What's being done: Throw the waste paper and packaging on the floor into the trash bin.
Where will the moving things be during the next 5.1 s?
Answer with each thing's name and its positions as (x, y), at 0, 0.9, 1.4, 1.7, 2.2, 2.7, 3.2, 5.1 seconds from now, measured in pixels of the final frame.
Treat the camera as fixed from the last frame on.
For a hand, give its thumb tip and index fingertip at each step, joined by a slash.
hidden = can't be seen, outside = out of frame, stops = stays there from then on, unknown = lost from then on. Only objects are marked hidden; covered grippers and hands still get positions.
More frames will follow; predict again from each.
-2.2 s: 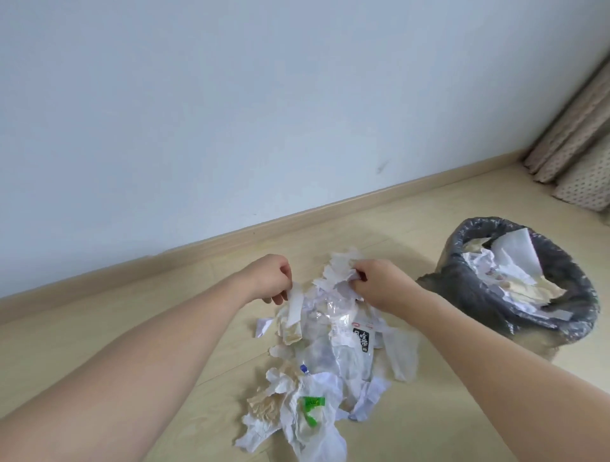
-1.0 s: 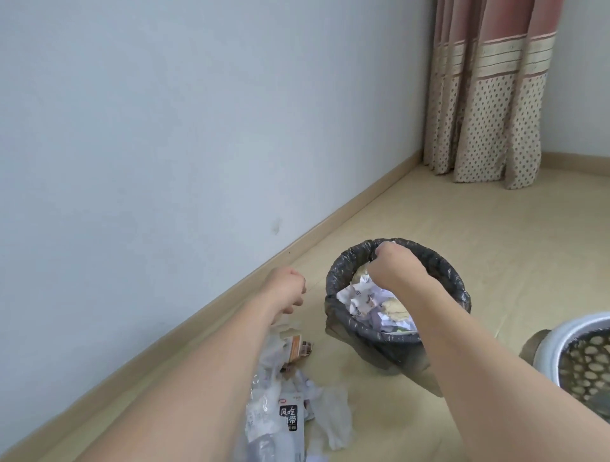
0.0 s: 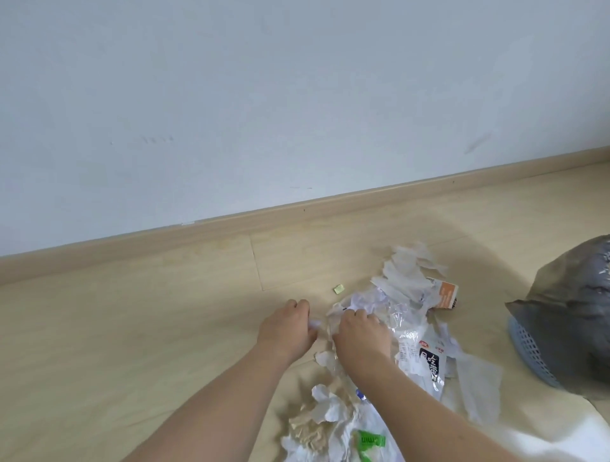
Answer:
small lavender paper scrap: (314, 325) (312, 318) (481, 285) outside hidden hidden hidden hidden
small clear plastic tub: (333, 326) (345, 332) (606, 323) outside outside hidden hidden hidden
left hand: (315, 321)/(304, 315) (306, 316)/(307, 321) (494, 286)/(507, 289) outside (564, 266)/(562, 272) (297, 302)/(302, 305) (334, 284)/(340, 275) outside
right hand: (344, 330)/(349, 316) (358, 319)/(368, 326) (608, 300)/(604, 306) outside outside (397, 341)/(396, 327) (384, 325)/(380, 321) outside

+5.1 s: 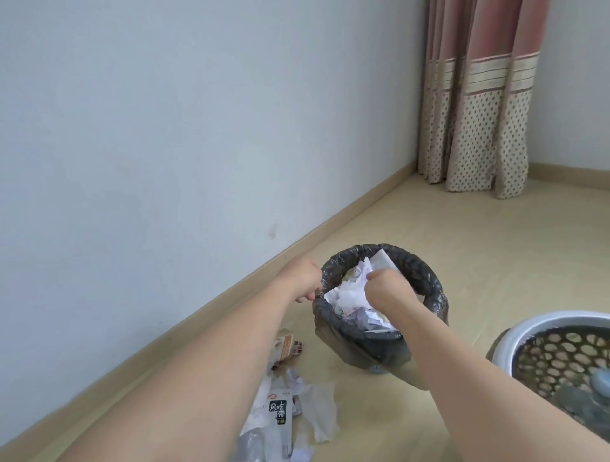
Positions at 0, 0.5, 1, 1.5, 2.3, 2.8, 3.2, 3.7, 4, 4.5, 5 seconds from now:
white snack packet with black label: (278, 416) (275, 417) (272, 417) (269, 418) (272, 362) (346, 267) (365, 296) (362, 306) stops
small white tissue scrap: hidden hidden hidden (297, 388) (300, 346) hidden hidden hidden hidden hidden hidden
left hand: (309, 275)/(321, 277) (184, 415)/(193, 423) outside (248, 403)/(256, 399) (262, 336)/(262, 339) (333, 253)/(331, 256) (372, 314)/(369, 321) (325, 273)/(334, 280) (250, 301)/(265, 302) (275, 336)/(288, 335) (257, 326)/(267, 312)
right hand: (374, 285)/(369, 281) (254, 402)/(255, 397) (246, 421)/(250, 424) (305, 393)/(306, 408) (302, 338)/(301, 343) (395, 289)/(392, 289) (407, 291)/(406, 292) (371, 270)/(370, 270) (288, 307)/(279, 301) (289, 344)/(298, 333) (285, 346)/(287, 337)

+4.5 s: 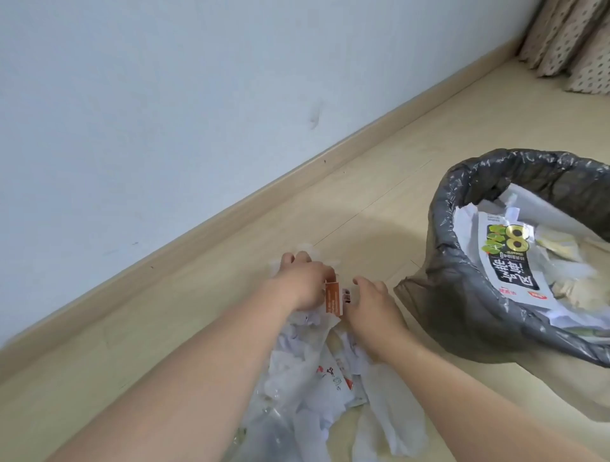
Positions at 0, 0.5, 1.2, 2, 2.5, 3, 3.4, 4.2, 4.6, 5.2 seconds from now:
orange and white wrapper: (337, 298) (321, 294) (308, 269) (543, 179) (570, 237) hidden hidden hidden hidden hidden
thin torn white tissue: (291, 255) (308, 257) (250, 260) (474, 95) (596, 192) (530, 248) hidden hidden hidden hidden
left hand: (319, 281)/(335, 279) (289, 260)/(302, 242) (235, 268)/(240, 275) (444, 64)/(455, 71) (555, 184)/(567, 199) (493, 232)/(506, 227) (261, 274)/(295, 261) outside outside outside
right hand: (344, 298)/(354, 280) (331, 295)/(332, 282) (335, 262)/(338, 278) outside/(594, 220) outside outside (411, 285)/(378, 249) outside outside outside

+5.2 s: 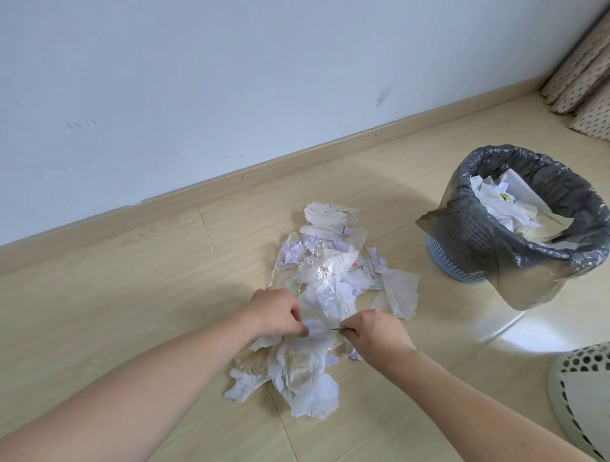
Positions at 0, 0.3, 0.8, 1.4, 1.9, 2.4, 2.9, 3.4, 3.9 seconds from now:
green wrapper: (340, 330) (357, 321) (396, 251) (444, 209) (529, 176) (523, 223) stops
crumpled lavender paper piece: (315, 327) (322, 316) (333, 251) (372, 181) (506, 160) hidden hidden hidden hidden
small white plastic tub: hidden hidden (330, 337) (330, 337) (330, 337) (330, 337) (330, 337) (335, 350) (349, 333)
white tissue scrap: hidden hidden hidden hidden hidden hidden (332, 368) (365, 348) (447, 301)
left hand: (312, 330)/(300, 322) (312, 314)/(310, 316) (322, 253)/(321, 260) (356, 174)/(350, 189) (487, 154)/(486, 162) (395, 189)/(401, 198) (303, 326)/(305, 330) (327, 360)/(324, 337) (338, 322)/(329, 327)
right hand: (343, 325)/(352, 338) (371, 336)/(371, 337) (403, 262)/(416, 277) (460, 224)/(469, 242) (566, 199)/(565, 202) (489, 191)/(481, 186) (345, 375)/(348, 356) (371, 344)/(376, 354) (439, 287)/(459, 291)

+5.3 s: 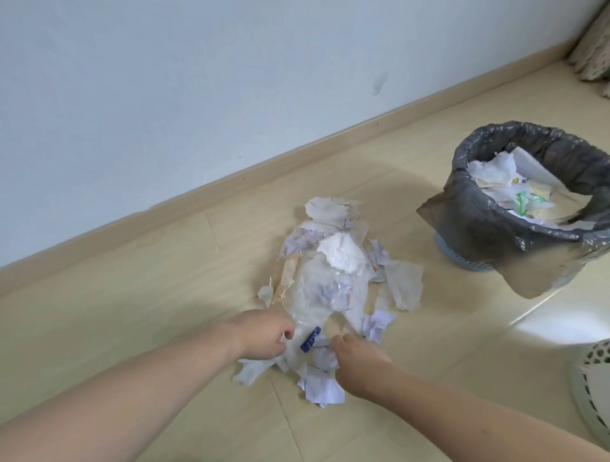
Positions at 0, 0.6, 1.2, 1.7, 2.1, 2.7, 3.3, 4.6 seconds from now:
folded lavender paper: (322, 387) (326, 392) (366, 306) (485, 149) hidden hidden hidden hidden
lavender paper scrap: hidden (356, 342) (419, 274) hidden hidden hidden hidden hidden
ragged white tissue: (255, 369) (255, 369) (255, 369) (255, 369) (255, 369) (255, 369) (243, 340) (551, 97)
narrow white paper strip: hidden hidden hidden hidden hidden hidden (314, 351) (578, 112)
left hand: (281, 339)/(290, 334) (307, 414)/(304, 393) (357, 294)/(350, 292) (481, 146)/(495, 146) (407, 170)/(415, 177) (249, 318)/(246, 316) (244, 316)/(239, 317) (536, 72)/(538, 73)
right hand: (347, 361)/(340, 348) (372, 340)/(370, 346) (456, 277)/(445, 280) (569, 162)/(573, 169) (516, 159)/(514, 150) (317, 329)/(321, 325) (320, 335)/(318, 342) outside

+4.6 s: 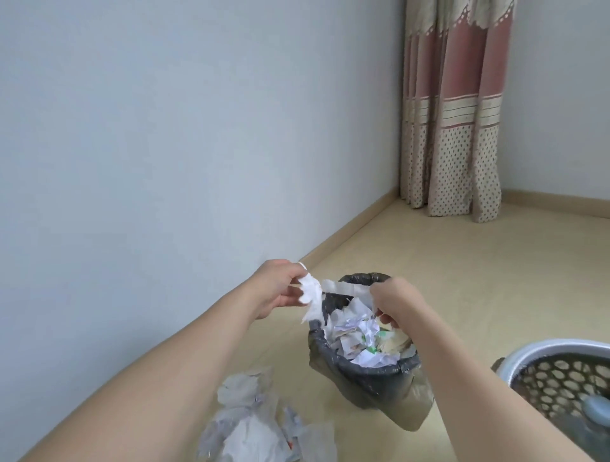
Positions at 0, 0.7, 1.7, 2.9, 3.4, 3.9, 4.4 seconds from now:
ragged white tissue: (311, 295) (359, 336) hidden hidden hidden hidden hidden
narrow white paper strip: (345, 289) (370, 305) hidden hidden hidden hidden hidden
long white tissue piece: hidden hidden outside outside (197, 423) (344, 307) hidden
tiny lavender paper scrap: hidden hidden outside outside (262, 387) hidden hidden
left hand: (304, 277)/(305, 278) (352, 317)/(362, 320) (183, 444)/(194, 433) outside (209, 394)/(197, 400) (332, 308)/(333, 314) (313, 312)/(315, 319)
right hand: (384, 302)/(378, 313) (385, 314)/(382, 315) (235, 427)/(234, 414) outside (279, 374)/(276, 376) (386, 317)/(381, 319) (374, 315)/(371, 316)

